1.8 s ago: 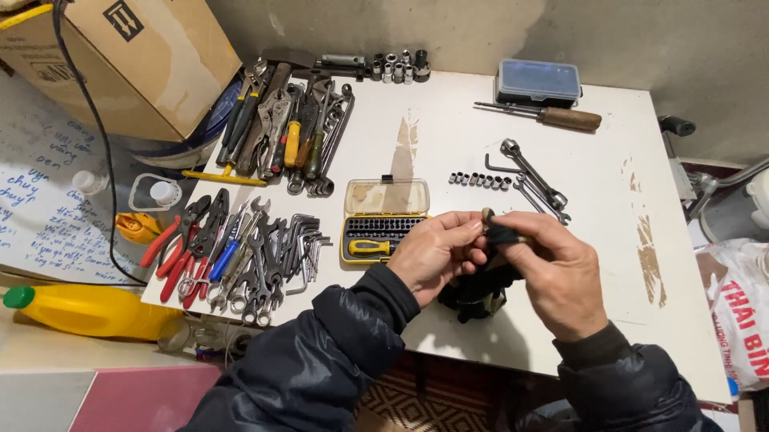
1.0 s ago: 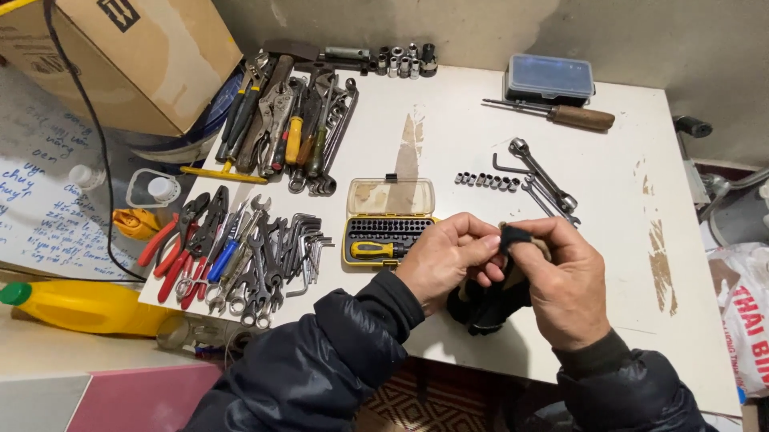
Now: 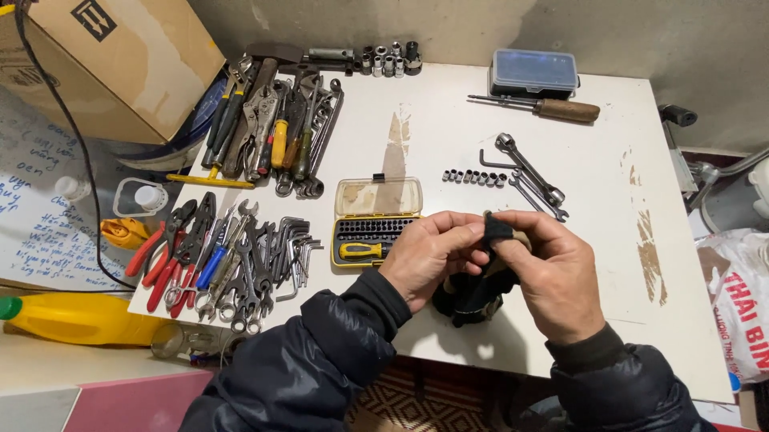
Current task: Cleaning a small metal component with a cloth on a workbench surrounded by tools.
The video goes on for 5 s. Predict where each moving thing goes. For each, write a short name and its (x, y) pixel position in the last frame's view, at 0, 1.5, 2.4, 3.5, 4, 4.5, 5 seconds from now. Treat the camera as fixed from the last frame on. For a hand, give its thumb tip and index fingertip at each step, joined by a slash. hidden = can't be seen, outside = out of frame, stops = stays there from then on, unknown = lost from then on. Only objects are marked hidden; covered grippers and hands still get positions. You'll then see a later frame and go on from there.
black and tan cloth: (477, 288) (477, 295) (485, 302) (496, 301) (491, 301) (495, 294) (499, 289)
left hand: (476, 225)/(482, 223) (479, 233)/(478, 246) (489, 245)/(482, 261) (493, 242)/(483, 253) (485, 240)/(482, 255) (484, 235)/(482, 240) (483, 227)/(487, 237)
right hand: (496, 240)/(498, 217) (498, 258)/(493, 234) (506, 266)/(503, 251) (515, 259)/(509, 250) (506, 262)/(498, 245) (502, 250)/(499, 231) (514, 246)/(520, 227)

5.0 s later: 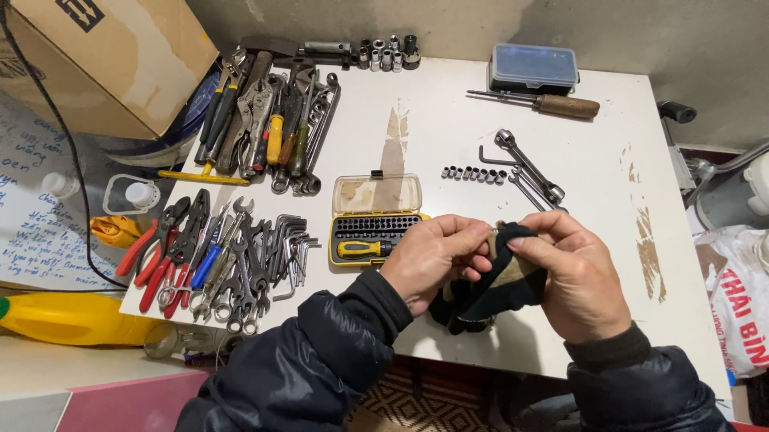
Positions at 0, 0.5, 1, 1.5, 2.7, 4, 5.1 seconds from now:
black and tan cloth: (497, 286) (494, 289) (498, 296) (494, 295) (506, 301) (498, 300) (484, 276)
left hand: (481, 224)/(485, 234) (482, 222)/(484, 228) (486, 245)/(489, 255) (484, 241)/(489, 247) (495, 259)/(493, 263) (494, 233)/(489, 260) (472, 222)/(480, 221)
right hand: (513, 242)/(519, 223) (507, 245)/(506, 230) (515, 262)/(502, 247) (511, 263)/(504, 244) (518, 267)/(505, 259) (509, 258)/(508, 243) (513, 246)/(510, 228)

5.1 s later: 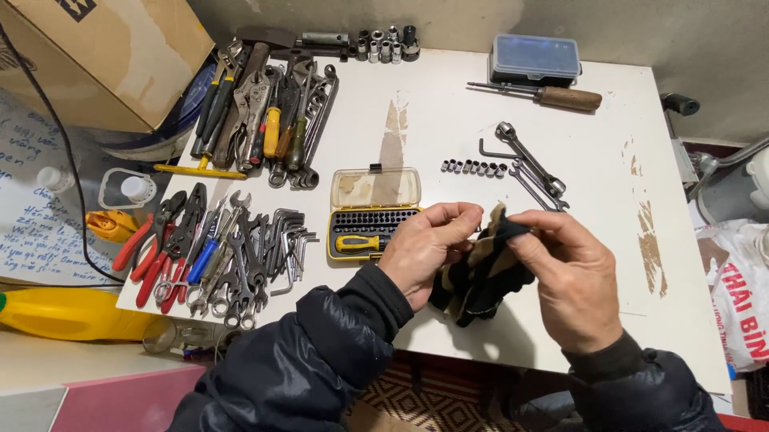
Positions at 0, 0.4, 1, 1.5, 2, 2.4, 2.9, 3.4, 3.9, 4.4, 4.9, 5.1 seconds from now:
black and tan cloth: (484, 270) (485, 285) (498, 293) (494, 300) (491, 289) (496, 299) (494, 298) (502, 278) (497, 291) (498, 298) (499, 305) (503, 305)
small metal socket: hidden hidden hidden hidden (497, 236) (506, 244) (494, 254) (498, 228) hidden hidden hidden hidden
left hand: (472, 216)/(481, 215) (488, 228)/(487, 220) (492, 245)/(490, 243) (488, 234)/(487, 257) (485, 232)/(488, 237) (493, 239)/(496, 244) (493, 237)/(485, 261) (490, 221)/(489, 226) (491, 231)/(488, 234) (489, 236)/(486, 242) (495, 244)/(491, 250) (494, 244)/(491, 253)
right hand: (515, 240)/(511, 221) (503, 240)/(504, 220) (513, 248)/(503, 239) (511, 253)/(502, 243) (525, 241)/(514, 228) (527, 248)/(507, 236) (517, 271)/(503, 256) (538, 233)/(538, 214) (511, 246)/(513, 227) (508, 254)/(500, 240) (512, 264)/(506, 248) (511, 263)/(505, 249)

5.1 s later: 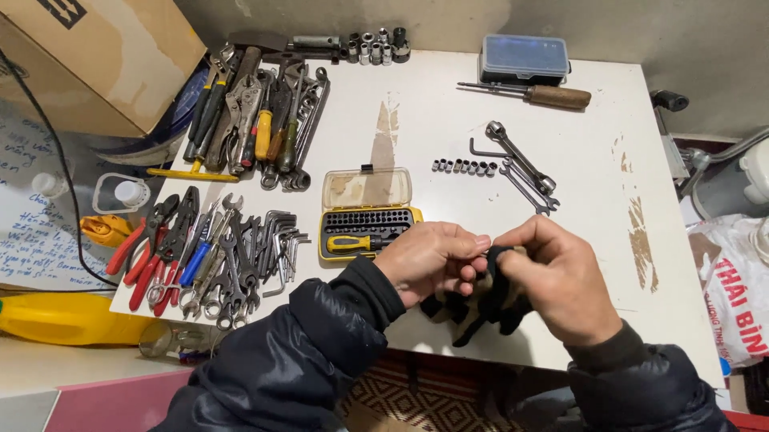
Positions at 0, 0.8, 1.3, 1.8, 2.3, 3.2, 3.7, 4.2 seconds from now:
black and tan cloth: (493, 300) (486, 290) (481, 290) (481, 285) (485, 294) (496, 277) (500, 268) (491, 280)
left hand: (484, 241)/(481, 250) (477, 230)/(478, 236) (479, 230)/(478, 233) (480, 233)/(476, 229) (484, 239)/(482, 240) (479, 228)/(492, 231) (472, 218)/(482, 224) (480, 230)/(484, 228)
right hand: (499, 259)/(494, 245) (492, 242)/(491, 225) (494, 234)/(493, 219) (495, 235)/(489, 220) (502, 252)/(495, 235) (509, 257)/(508, 222) (526, 241)/(522, 218) (499, 251)/(494, 234)

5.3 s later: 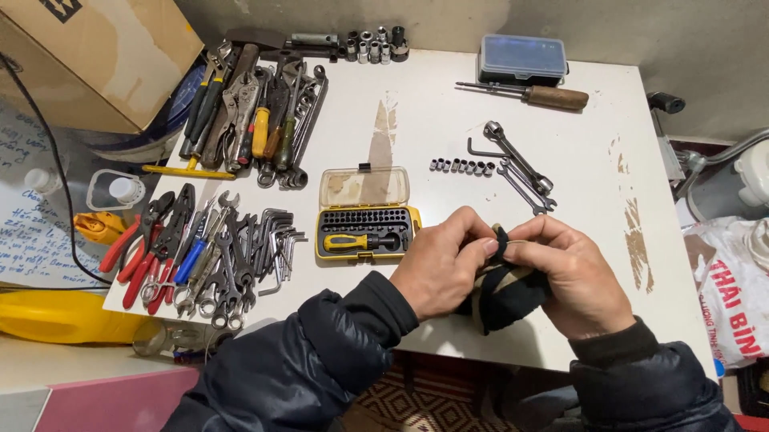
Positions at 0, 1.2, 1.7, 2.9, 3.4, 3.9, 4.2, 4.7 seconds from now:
black and tan cloth: (505, 290) (490, 284) (501, 268) (495, 284) (492, 281) (491, 282) (500, 273) (501, 279)
left hand: (491, 243)/(490, 239) (480, 223)/(481, 229) (480, 217)/(485, 222) (485, 230)/(480, 235) (481, 225)/(477, 228) (483, 223)/(480, 232) stops
right hand: (507, 251)/(511, 237) (493, 249)/(494, 224) (514, 228)/(512, 210) (499, 246)/(498, 234) (511, 233)/(508, 219) (500, 244)/(501, 227) (514, 232)/(514, 216) (516, 233)/(515, 219)

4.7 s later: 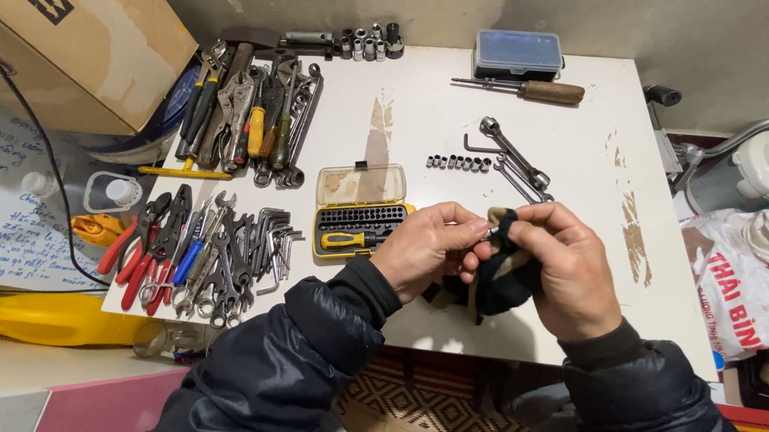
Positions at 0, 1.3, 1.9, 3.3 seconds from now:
black and tan cloth: (499, 275) (503, 292) (479, 283) (536, 243)
small metal socket: (493, 232) hidden hidden (431, 156)
left hand: (483, 220)/(480, 227) (489, 249)/(486, 247) (463, 225)/(478, 226) (428, 154)/(428, 157)
right hand: (513, 228)/(512, 214) (520, 246)/(502, 234) (509, 245)/(499, 225) (577, 257)/(568, 231)

